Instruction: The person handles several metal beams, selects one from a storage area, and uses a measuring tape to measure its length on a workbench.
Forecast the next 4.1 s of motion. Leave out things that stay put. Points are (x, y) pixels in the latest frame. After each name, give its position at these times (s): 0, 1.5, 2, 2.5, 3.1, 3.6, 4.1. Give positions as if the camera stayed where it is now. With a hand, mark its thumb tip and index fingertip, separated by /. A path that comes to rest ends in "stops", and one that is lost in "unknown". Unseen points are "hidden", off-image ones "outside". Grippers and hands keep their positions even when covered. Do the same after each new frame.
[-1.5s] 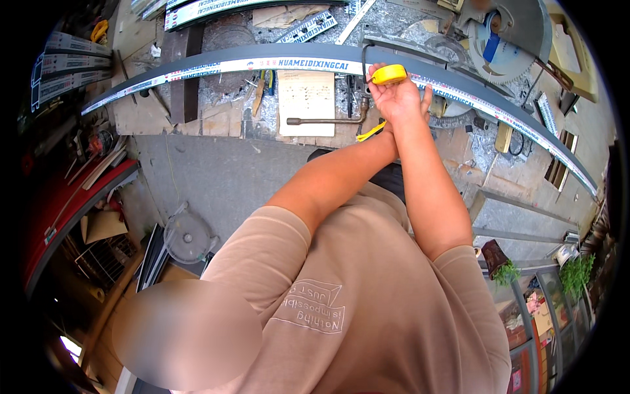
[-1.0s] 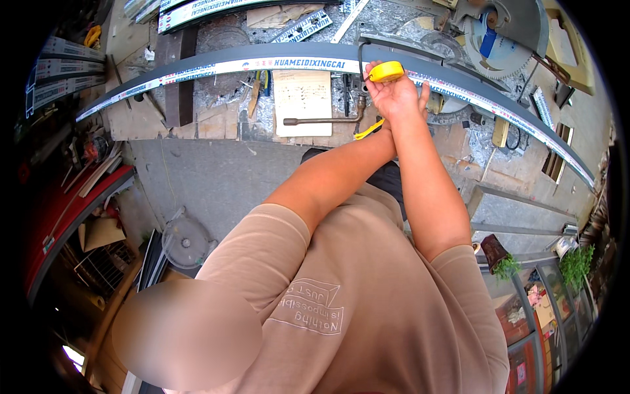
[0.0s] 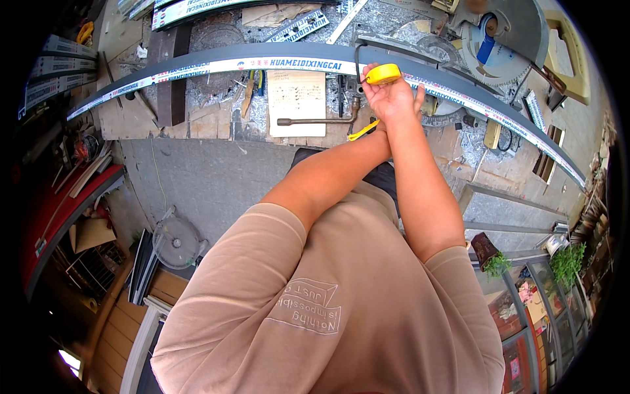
left hand: (414, 118)/(418, 104) (414, 115)/(422, 98) (417, 114)/(423, 92) (413, 117)/(417, 104) (405, 117)/(409, 106) (403, 118)/(406, 109) (417, 114)/(422, 95)

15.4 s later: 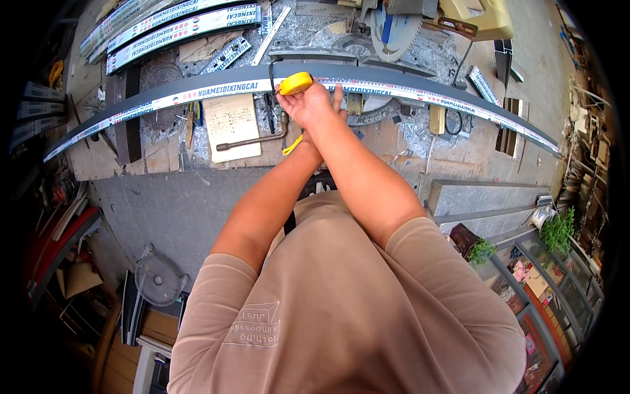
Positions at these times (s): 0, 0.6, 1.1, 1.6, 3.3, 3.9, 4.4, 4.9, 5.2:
yellow tape measure: (296, 84) (301, 83) (312, 83) (320, 82) (302, 81) (301, 78) (301, 63) (298, 67) (298, 68)
right hand: (311, 77)/(290, 78) (314, 78)/(295, 79) (319, 78)/(305, 79) (321, 76)/(309, 77) (314, 76)/(294, 78) (313, 77)/(293, 77) (317, 76)/(299, 76) stops

